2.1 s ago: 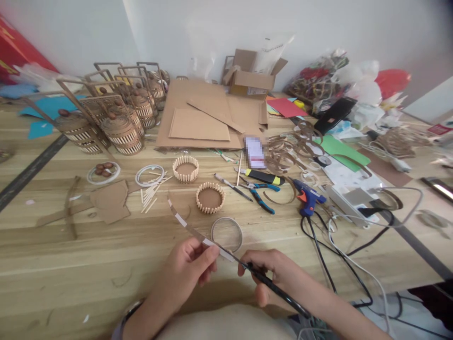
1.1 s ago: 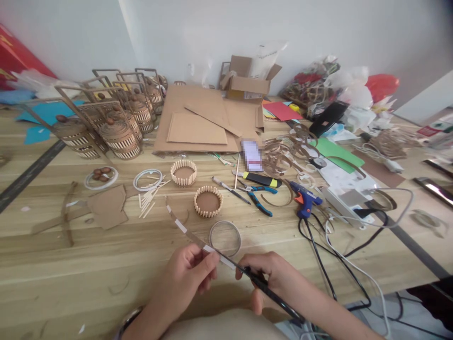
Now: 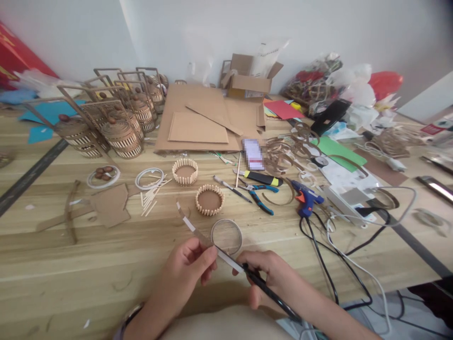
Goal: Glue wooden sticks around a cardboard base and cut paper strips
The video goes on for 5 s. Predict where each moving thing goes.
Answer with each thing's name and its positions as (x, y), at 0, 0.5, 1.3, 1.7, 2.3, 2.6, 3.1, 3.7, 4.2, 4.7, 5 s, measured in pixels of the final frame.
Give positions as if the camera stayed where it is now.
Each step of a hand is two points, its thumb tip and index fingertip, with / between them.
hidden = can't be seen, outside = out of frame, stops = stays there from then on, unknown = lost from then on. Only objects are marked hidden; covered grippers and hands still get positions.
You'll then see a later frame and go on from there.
left hand: (221, 247)/(212, 262) (224, 248)/(212, 264) (216, 243)/(210, 256) (218, 247)/(211, 260) (221, 247)/(214, 260) (217, 242)/(212, 256) (216, 238)/(212, 254) (213, 235)/(210, 249) (214, 239)/(212, 254) stops
right hand: (238, 295)/(239, 286) (233, 298)/(235, 283) (234, 294)/(237, 284) (231, 285)/(234, 284) (223, 288)/(227, 281) (226, 289)/(232, 279) (227, 291)/(230, 280) (241, 280)/(231, 268) (246, 280)/(234, 271) (245, 279)/(234, 271) (243, 275)/(236, 275)

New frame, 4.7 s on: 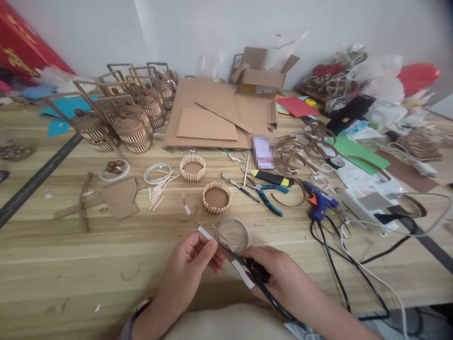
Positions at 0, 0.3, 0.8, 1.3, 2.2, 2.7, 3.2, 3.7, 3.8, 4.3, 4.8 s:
cardboard strip with white tape pieces: (216, 243) (216, 243) (216, 242) (217, 244) (217, 245) (219, 244) (220, 246) (220, 248) stops
right hand: (251, 280)/(240, 271) (249, 276)/(241, 275) (247, 272)/(240, 272) (247, 272)/(245, 278) (243, 273)/(236, 272) (245, 275)/(238, 270) (246, 272)/(237, 271) stops

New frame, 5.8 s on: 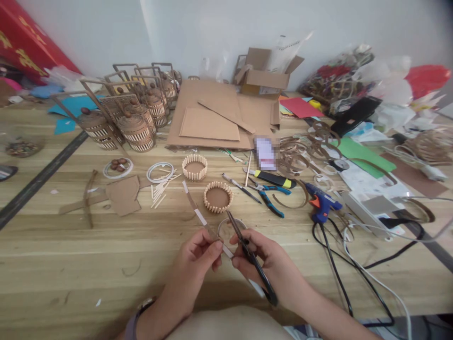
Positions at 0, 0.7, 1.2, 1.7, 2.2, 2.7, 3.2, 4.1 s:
black-handled scissors: (250, 254) (255, 262) (258, 257) (253, 253) (257, 250) (253, 253) (284, 241) (287, 242)
cardboard strip with white tape pieces: (224, 248) (221, 248) (202, 242) (211, 242) (187, 298) (188, 301) (187, 301) (164, 258)
left hand: (222, 239)/(217, 249) (209, 232)/(201, 242) (202, 221)/(195, 230) (232, 244)/(230, 242) (213, 235)/(214, 231) (216, 237)/(209, 251) (210, 230)/(210, 233) (223, 250)/(225, 265)
right hand: (232, 260)/(231, 246) (246, 283)/(239, 266) (244, 269)/(236, 254) (243, 262)/(237, 245) (248, 254)/(243, 239) (248, 257)/(242, 241) (292, 247)/(275, 227) (236, 250)/(241, 268)

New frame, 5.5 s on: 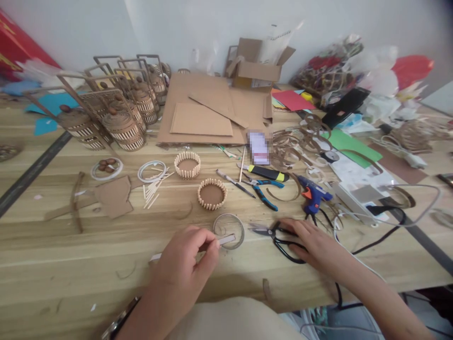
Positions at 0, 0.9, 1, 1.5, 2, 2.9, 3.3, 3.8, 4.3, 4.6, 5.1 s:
black-handled scissors: (279, 235) (252, 269) (252, 270) (253, 270) (253, 270) (286, 239) stops
cardboard strip with white tape pieces: (202, 248) (203, 252) (203, 252) (204, 253) (204, 253) (210, 244) (211, 255) (215, 256) (212, 253) (213, 245) (218, 244)
left hand: (213, 240)/(215, 256) (214, 243)/(216, 261) (214, 244)/(215, 262) (215, 244)/(216, 262) (215, 245)/(217, 263) (212, 241)/(221, 246) (213, 250)/(225, 236) (210, 257)/(226, 243) (209, 250)/(216, 260) (209, 245)/(215, 259) (212, 247)/(218, 259)
right hand: (293, 243)/(277, 225) (266, 305)/(233, 267) (266, 304)/(233, 267) (266, 299)/(232, 267) (269, 300)/(233, 269) (289, 244)/(279, 228) (246, 246)/(242, 243) (230, 250)/(234, 264) (231, 241)/(233, 253) (232, 242)/(226, 245) (227, 244)/(220, 250)

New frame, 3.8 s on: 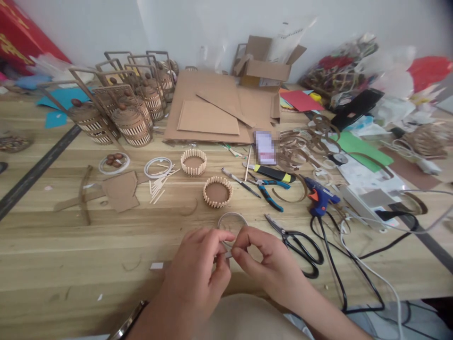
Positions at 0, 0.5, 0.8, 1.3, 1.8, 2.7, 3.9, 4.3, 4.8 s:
cardboard strip with white tape pieces: (222, 253) (218, 250) (220, 242) (225, 241) (227, 246) (233, 246) (236, 248) (233, 243) (228, 235)
left hand: (217, 254)/(233, 241) (215, 247)/(222, 257) (216, 242)/(221, 256) (219, 244)/(225, 256) (220, 245)/(225, 259) (220, 247)/(227, 257) (225, 251)/(229, 263) (216, 248)/(218, 270) (217, 244)/(227, 242)
right hand: (237, 247)/(241, 262) (237, 238)/(240, 251) (240, 240)/(234, 243) (234, 242)/(227, 247) (236, 244)/(227, 250) (279, 213)/(276, 220) (246, 243)/(252, 244) (305, 225)/(275, 212) (239, 237)/(230, 239)

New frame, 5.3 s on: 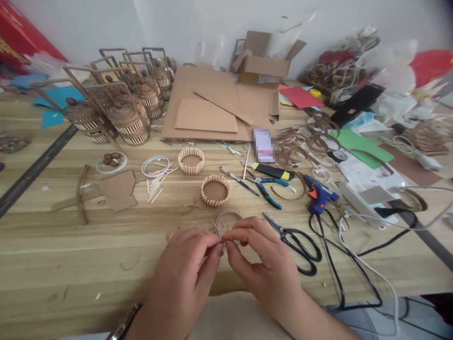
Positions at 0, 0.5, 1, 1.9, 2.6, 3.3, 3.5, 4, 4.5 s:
left hand: (213, 243)/(221, 248) (215, 247)/(224, 253) (217, 250)/(225, 262) (214, 248)/(219, 257) (217, 244)/(217, 250) (224, 250)/(219, 247) (221, 249)/(226, 258) (213, 242)/(218, 255) (212, 245)/(220, 251)
right hand: (231, 237)/(222, 241) (233, 239)/(225, 247) (236, 244)/(228, 253) (324, 198)/(314, 196) (251, 233)/(249, 235) (229, 238)/(232, 243) (240, 218)/(241, 224) (234, 236)/(228, 240) (227, 239)/(220, 246)

